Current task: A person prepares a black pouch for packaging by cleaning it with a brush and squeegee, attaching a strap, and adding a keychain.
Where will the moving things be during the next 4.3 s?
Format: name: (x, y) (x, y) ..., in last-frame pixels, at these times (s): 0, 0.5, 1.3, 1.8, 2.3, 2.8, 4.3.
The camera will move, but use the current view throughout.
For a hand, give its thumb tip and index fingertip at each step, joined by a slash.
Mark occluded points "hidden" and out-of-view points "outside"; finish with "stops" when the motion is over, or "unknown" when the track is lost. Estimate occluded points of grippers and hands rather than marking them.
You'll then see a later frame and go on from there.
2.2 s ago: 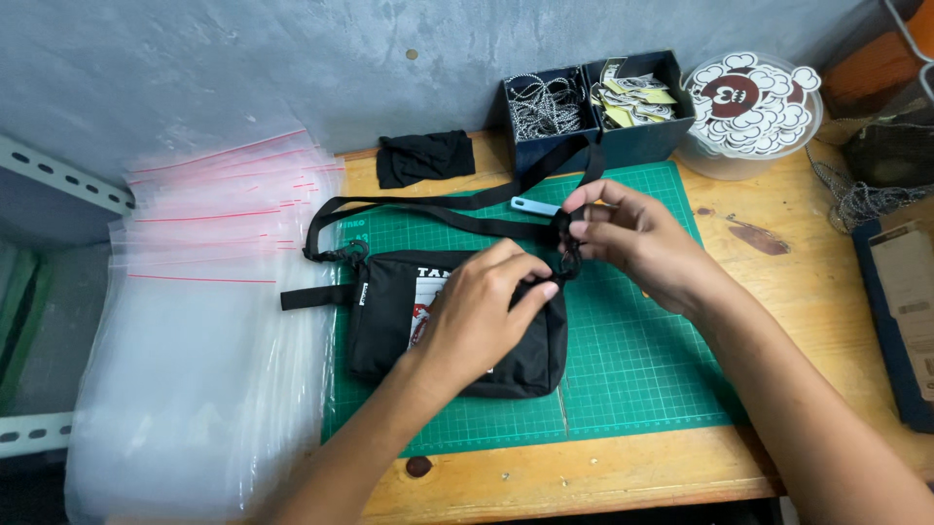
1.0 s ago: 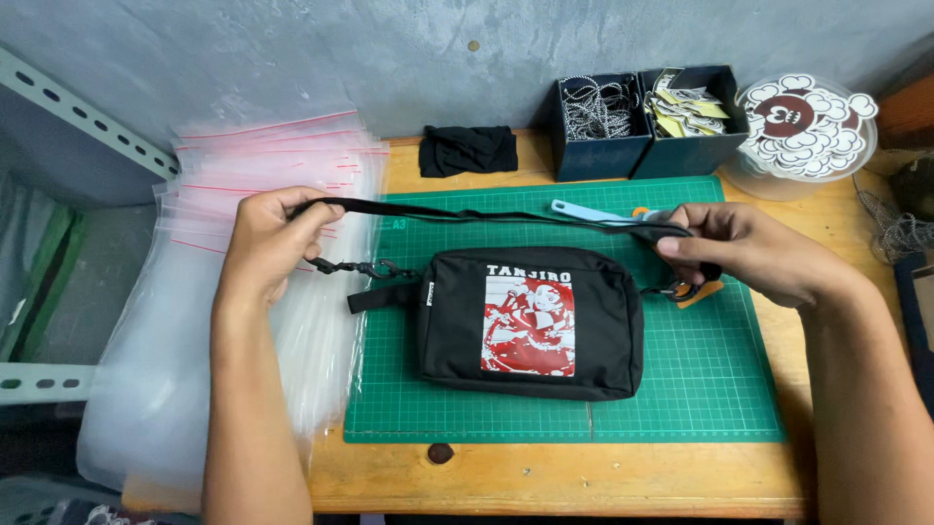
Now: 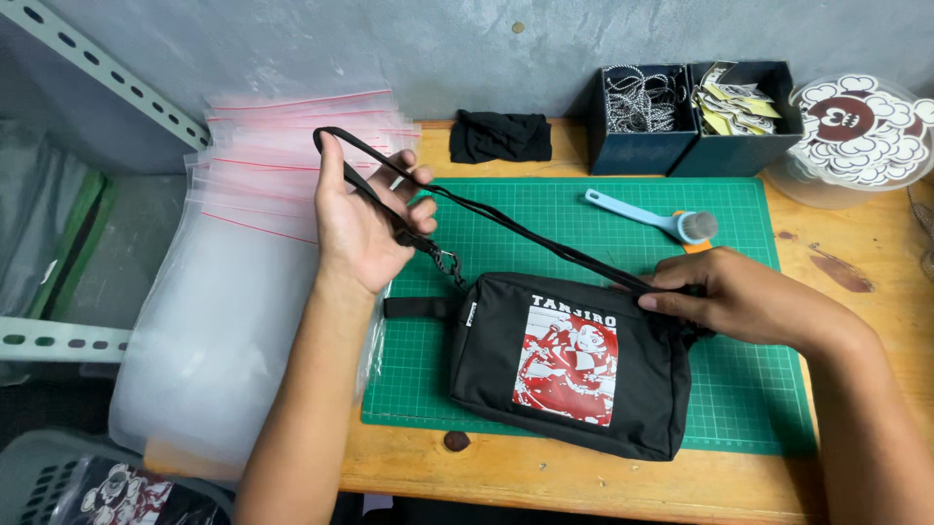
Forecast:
black shoulder strap: (489, 213) (443, 219) (477, 174) (541, 198) (559, 226) (552, 227) (549, 238)
left hand: (319, 132)/(404, 164) (345, 131)/(433, 194) (514, 209)/(494, 212) (513, 233)/(504, 202) (532, 259)/(524, 190) (523, 233)/(518, 190) (508, 249)/(515, 238)
right hand: (643, 304)/(691, 317) (556, 257)/(565, 223) (498, 129)/(485, 131) (593, 185)/(576, 157) (605, 231)/(592, 194) (603, 262)/(605, 248) (596, 252)/(578, 222)

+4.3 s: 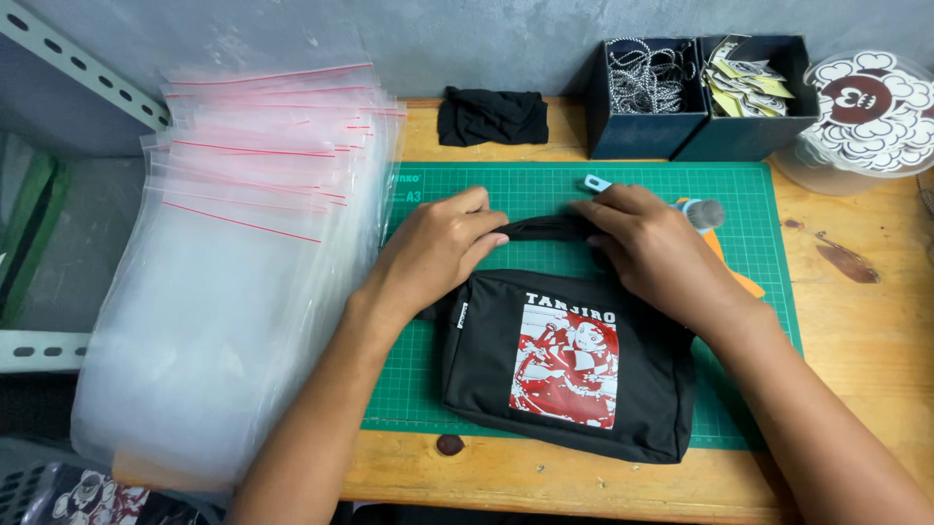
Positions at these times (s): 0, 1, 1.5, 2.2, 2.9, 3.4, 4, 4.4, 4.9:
black pouch with red and white print: (568, 363) (566, 362) (563, 370) (542, 353) (519, 328) (532, 318) stops
black shoulder strap: (543, 227) (559, 240) (646, 290) (659, 304) hidden hidden hidden hidden hidden
left hand: (499, 239)/(506, 227) (542, 283)/(530, 264) (569, 277)/(544, 265) (550, 259)/(529, 259) (532, 250)/(494, 239) (578, 307)/(563, 232) (625, 344)/(638, 258) (625, 348)/(641, 265) (624, 344)/(644, 270)
right hand: (594, 242)/(575, 209) (592, 261)/(593, 239) (610, 316)/(626, 329) (619, 246)/(586, 263) (604, 283)/(572, 256) (583, 278)/(571, 240) (703, 180)/(703, 176) (640, 265)/(633, 236) (627, 262)/(621, 251)

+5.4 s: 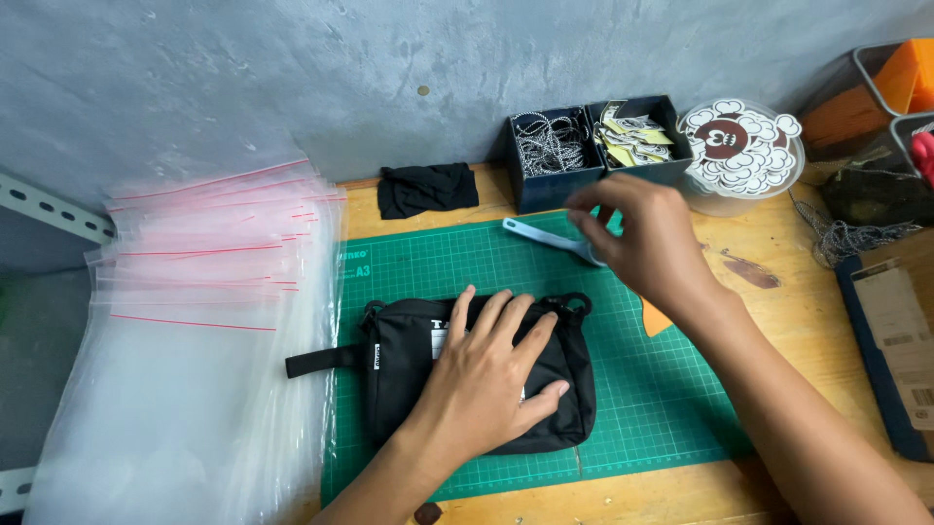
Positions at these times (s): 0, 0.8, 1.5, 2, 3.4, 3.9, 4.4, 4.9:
thin black and white tag cord: hidden (605, 67) (615, 298) (580, 292) (584, 293) (559, 308) stops
left hand: (565, 385)/(553, 317) (562, 388)/(553, 318) (563, 387)/(560, 317) (557, 314)/(552, 320) stops
right hand: (575, 215)/(572, 211) (619, 57)/(611, 71) (613, 270)/(595, 272) (581, 317)/(580, 291) (588, 292)/(589, 283) (570, 316)/(572, 306) (584, 321)/(584, 320) (579, 314)/(577, 313)

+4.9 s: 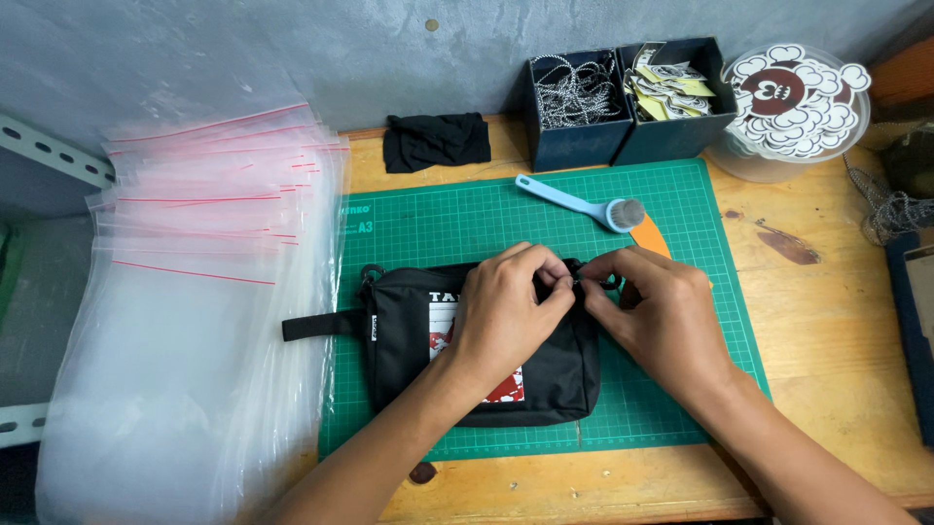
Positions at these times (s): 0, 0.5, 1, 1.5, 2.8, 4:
thin black and white tag cord: (575, 281) (579, 282) (575, 275) (574, 276) (579, 278) (594, 288)
left hand: (568, 282)/(562, 283) (569, 284)/(562, 281) (565, 282)/(567, 272) (565, 284)/(573, 272) (569, 281)/(571, 274) (594, 297)/(601, 281)
right hand: (593, 283)/(591, 281) (587, 282)/(589, 281) (590, 285)/(587, 270) (597, 285)/(583, 269) (591, 288)/(583, 255) (594, 265)/(588, 252)

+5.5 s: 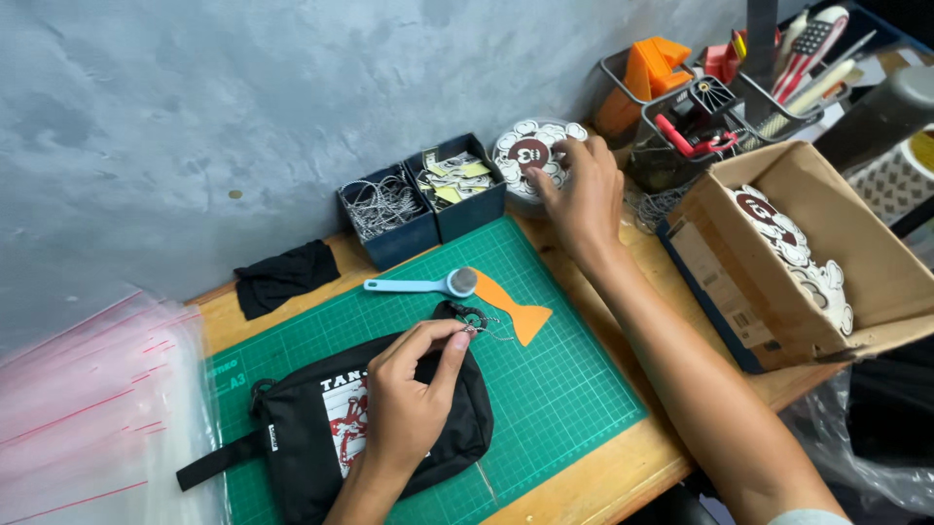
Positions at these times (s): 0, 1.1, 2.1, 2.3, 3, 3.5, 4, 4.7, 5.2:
thin black and white tag cord: (486, 330) (424, 315) (423, 336) (429, 337) (422, 327) (422, 337) (415, 338) stops
brown and white skull-and-crossbones tag: (528, 155) (463, 258) (435, 306) (449, 297) (450, 293) (447, 302) (438, 315) (426, 324) (425, 324)
left hand: (462, 335)/(468, 331) (396, 339)/(407, 333) (412, 348)/(419, 332) (420, 356)/(421, 333) (407, 344)/(409, 333) (411, 350)/(413, 334) (408, 349)/(413, 338) (413, 344)/(413, 334) (405, 344)/(410, 337)
right hand: (531, 172)/(554, 153) (483, 245)/(481, 250) (462, 294)/(455, 293) (476, 282)/(465, 288) (470, 280)/(448, 280) (467, 289)/(444, 288) (463, 302)/(466, 309) (447, 310)/(439, 316) (450, 312)/(439, 316)

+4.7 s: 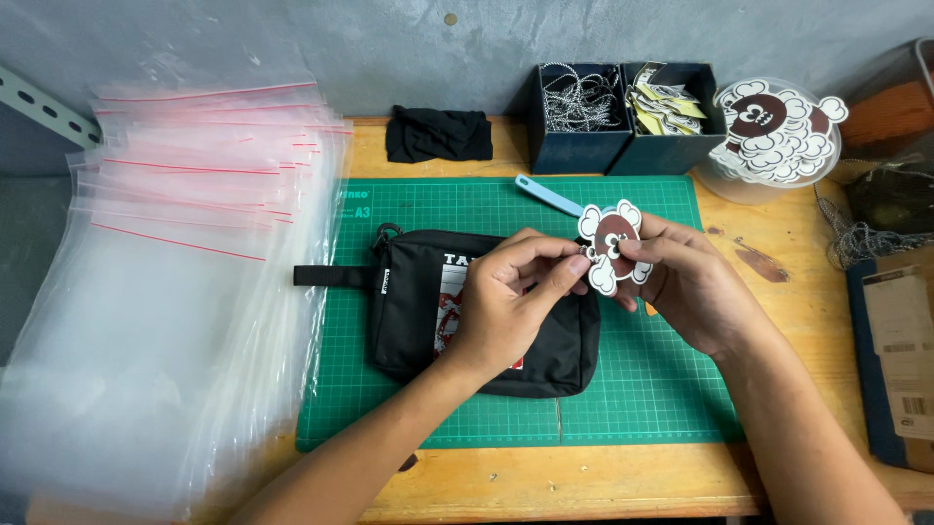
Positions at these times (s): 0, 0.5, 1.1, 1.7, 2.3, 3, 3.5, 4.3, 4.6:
thin black and white tag cord: (587, 254) (585, 252) (580, 250) (581, 254) (574, 232) (592, 251) (600, 255) (587, 248) (586, 248)
brown and white skull-and-crossbones tag: (614, 246) (615, 246) (611, 244) (611, 251) (571, 316) (568, 316) (574, 309) (577, 296) (578, 293)
left hand: (585, 260)/(585, 251) (580, 256)/(581, 252) (578, 254)/(580, 250) (574, 254)/(582, 255) (561, 234)/(562, 224) (581, 256)/(585, 255) (576, 254)/(591, 267) (582, 259)/(585, 250) (573, 253)/(584, 237)
right hand: (621, 244)/(604, 246) (625, 248)/(605, 246) (618, 246)/(616, 258) (590, 254)/(591, 246) (597, 259)/(593, 259) (614, 241)/(614, 236) (616, 240)/(613, 250) (587, 251)/(590, 252) (598, 249)/(596, 255)

